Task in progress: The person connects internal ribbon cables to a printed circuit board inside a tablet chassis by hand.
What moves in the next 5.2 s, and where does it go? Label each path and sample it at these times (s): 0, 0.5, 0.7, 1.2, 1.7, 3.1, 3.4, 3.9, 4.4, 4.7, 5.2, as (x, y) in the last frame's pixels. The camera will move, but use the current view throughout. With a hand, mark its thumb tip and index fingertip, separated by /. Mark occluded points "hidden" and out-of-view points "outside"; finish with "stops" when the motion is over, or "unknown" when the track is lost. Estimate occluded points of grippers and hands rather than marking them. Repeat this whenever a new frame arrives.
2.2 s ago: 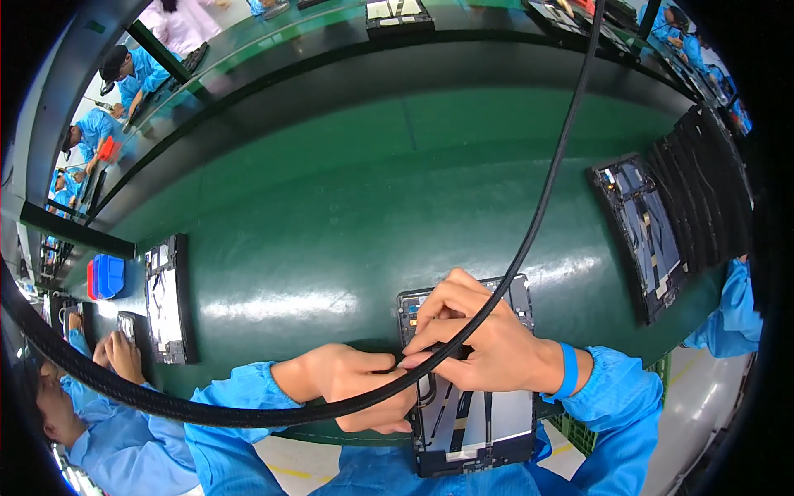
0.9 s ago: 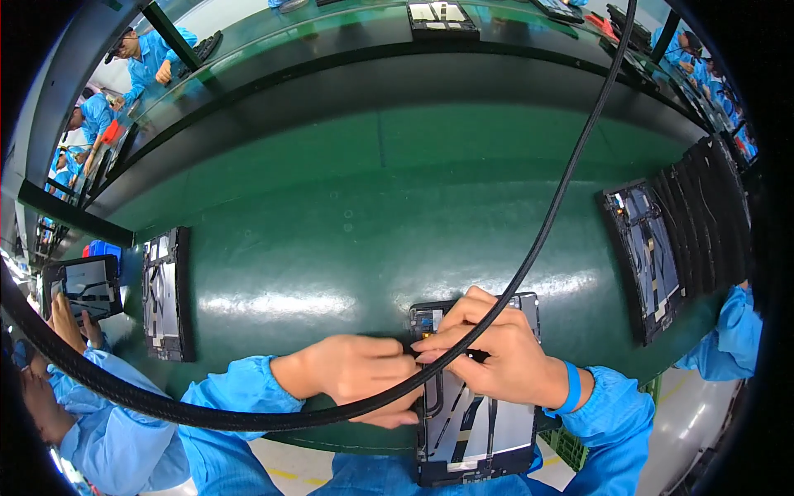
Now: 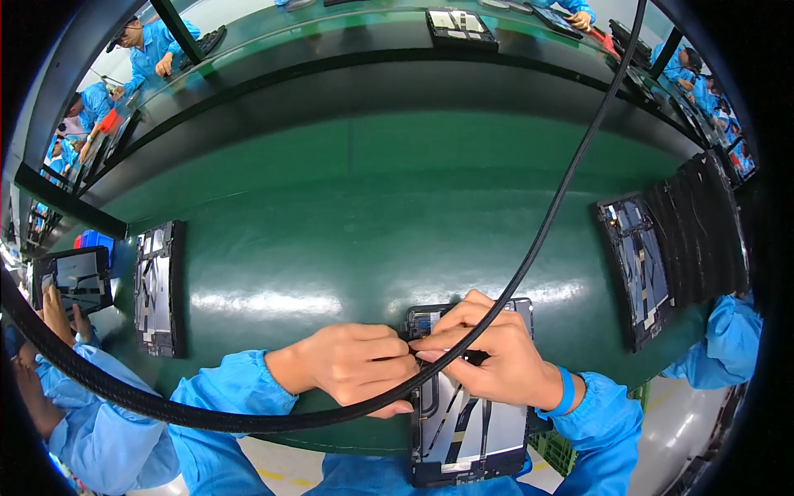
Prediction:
open black tablet chassis: (470, 394) (463, 397) (464, 397) (475, 396) (474, 389) (326, 113) stops
open black tablet chassis: (636, 268) (636, 268) (636, 268) (636, 268) (636, 268) (484, 352) (473, 379) (479, 383) (479, 383) (482, 381) (496, 375)
left hand: (411, 397)/(406, 368) (409, 390)/(414, 363) (412, 390)/(413, 365) (398, 379)/(409, 361) (399, 452)/(422, 451) (410, 268)/(419, 246) (410, 303)/(436, 267) (412, 358)/(463, 295) (414, 366)/(472, 313) (413, 368)/(481, 316) (437, 358)/(474, 295)
right hand: (434, 355)/(420, 345) (441, 356)/(432, 338) (441, 355)/(430, 336) (429, 353)/(417, 330) (550, 318)/(565, 276) (480, 324)/(471, 283) (471, 310)/(462, 263) (487, 307)/(490, 299) (489, 322)/(495, 318) (495, 331)/(502, 327) (520, 345)/(531, 338)

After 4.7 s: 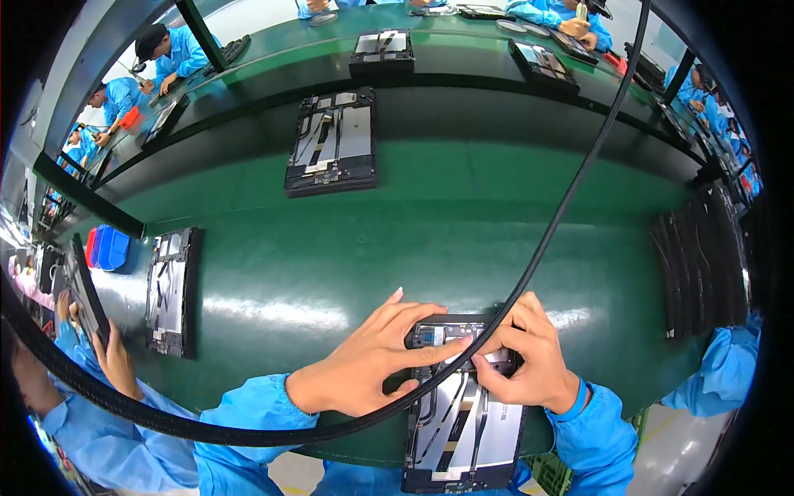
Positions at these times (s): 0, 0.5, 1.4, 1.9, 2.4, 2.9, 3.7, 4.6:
open black tablet chassis: (464, 403) (478, 399) (511, 384) (527, 379) (546, 385) (547, 386) (551, 377) (563, 370)
left hand: (400, 385)/(467, 341) (424, 378)/(461, 321) (455, 392)/(470, 364) (468, 379)/(480, 359) (521, 412)/(536, 392) (542, 412)/(556, 383) (548, 412)/(558, 374) (561, 409)/(560, 370)
right hand: (481, 357)/(488, 353) (506, 372)/(517, 366) (534, 365)/(544, 359) (555, 352)/(561, 350) (580, 355)/(590, 347) (578, 358)/(593, 346) (562, 339)/(565, 332) (562, 337)/(566, 328)

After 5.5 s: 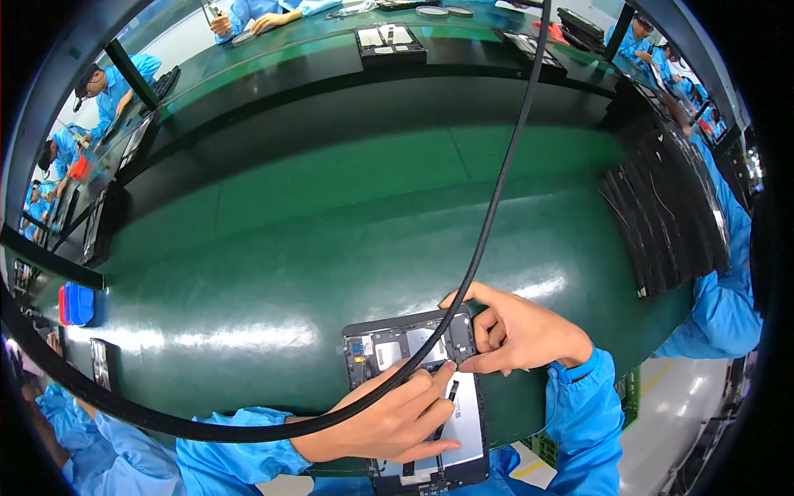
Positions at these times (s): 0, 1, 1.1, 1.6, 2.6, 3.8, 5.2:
left hand: (455, 442)/(423, 412) (381, 414)/(378, 392) (349, 415)/(351, 400) (354, 460)/(351, 446) (367, 485)/(368, 457) (367, 455)/(360, 429) (367, 428)/(358, 410)
right hand: (464, 371)/(446, 309) (460, 360)/(448, 302) (448, 350)/(437, 300) (396, 427)/(380, 421) (398, 414)/(380, 414) (413, 404)/(390, 400) (376, 383)/(380, 376)

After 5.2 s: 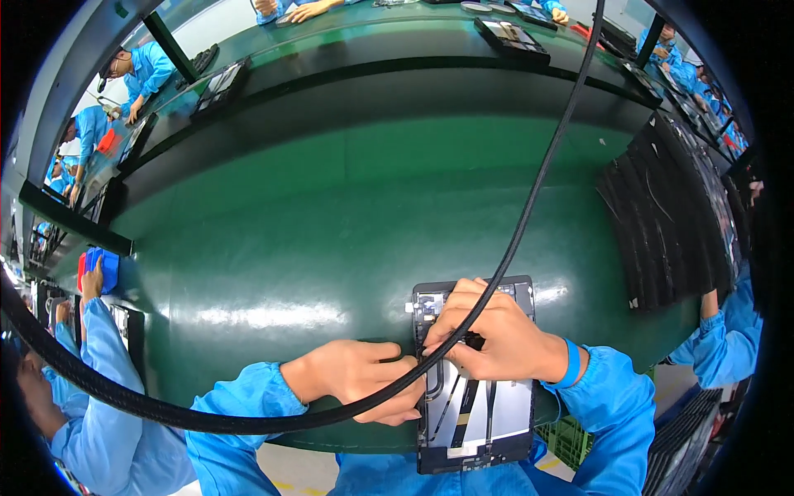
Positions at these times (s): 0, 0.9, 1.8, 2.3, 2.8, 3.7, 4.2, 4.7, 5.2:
open black tablet chassis: (475, 374) (473, 369) (473, 383) (477, 395) (420, 242) (331, 134) (319, 142) stops
open black tablet chassis: (697, 188) (697, 188) (697, 188) (697, 188) (697, 188) (709, 173) (497, 326) (465, 360) (471, 370)
left hand: (418, 402)/(412, 382) (416, 377)/(411, 347) (415, 363)/(421, 345) (424, 458)/(448, 438) (403, 334)/(431, 319) (346, 204)/(354, 191) (389, 307)/(395, 271) (410, 333)/(420, 268) (408, 353)/(440, 281)
right hand: (434, 353)/(440, 345) (450, 342)/(428, 320) (441, 339)/(426, 311) (482, 298)/(470, 284) (687, 313)/(703, 295) (732, 268)/(751, 247) (488, 410)/(503, 430) (451, 321)/(442, 291) (460, 315)/(467, 305)

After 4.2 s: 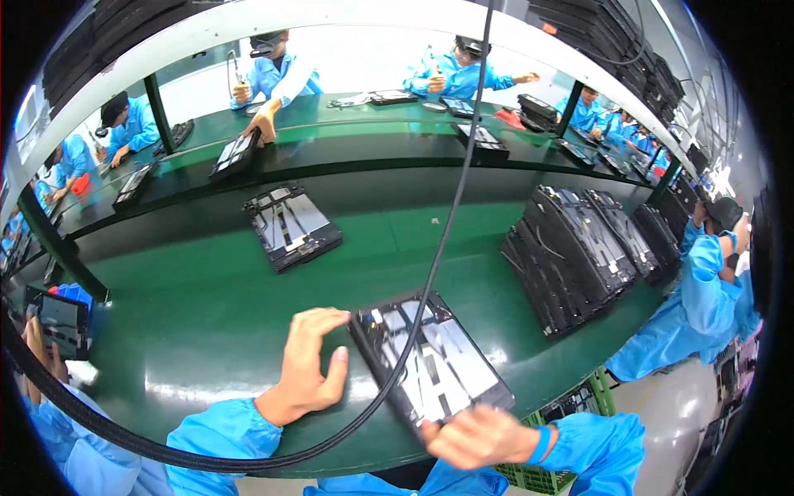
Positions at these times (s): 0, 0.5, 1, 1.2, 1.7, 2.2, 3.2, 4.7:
open black tablet chassis: (431, 366) (409, 402) (415, 406) (416, 406) (420, 404) (421, 403) (437, 396) (457, 377)
left hand: (340, 352)/(343, 320) (358, 376)/(362, 323) (359, 392)/(378, 330) (362, 395)/(381, 330) (365, 391)/(381, 326) (375, 415)/(402, 395) (399, 399)/(406, 383) (422, 391)/(443, 367)
right hand: (435, 426)/(453, 441) (390, 360)/(380, 335) (398, 359)/(402, 349) (403, 364)/(403, 354) (414, 363)/(409, 344) (410, 352)/(413, 340) (432, 354)/(429, 344) (481, 349)/(471, 339)

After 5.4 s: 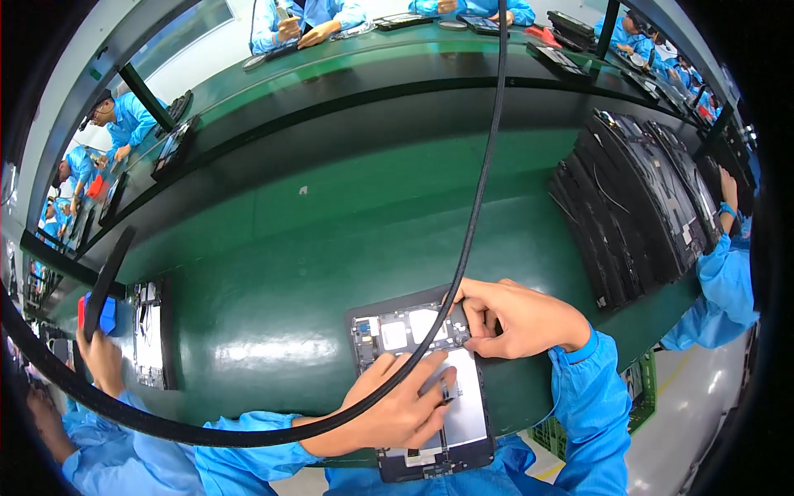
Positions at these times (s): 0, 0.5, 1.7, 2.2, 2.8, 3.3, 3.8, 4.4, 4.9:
left hand: (435, 410)/(449, 379) (443, 407)/(456, 377) (439, 399)/(458, 367) (443, 398)/(459, 365) (444, 395)/(455, 362) (449, 398)/(458, 363) (454, 398)/(459, 362) (453, 403)/(439, 375) (461, 401)/(465, 358)
right hand: (474, 346)/(449, 311) (476, 345)/(445, 310) (458, 327)/(455, 312) (467, 333)/(453, 312) (440, 325)/(435, 316) (478, 344)/(439, 297) (480, 348)/(436, 294) (479, 352)/(439, 290) (484, 345)/(446, 290)

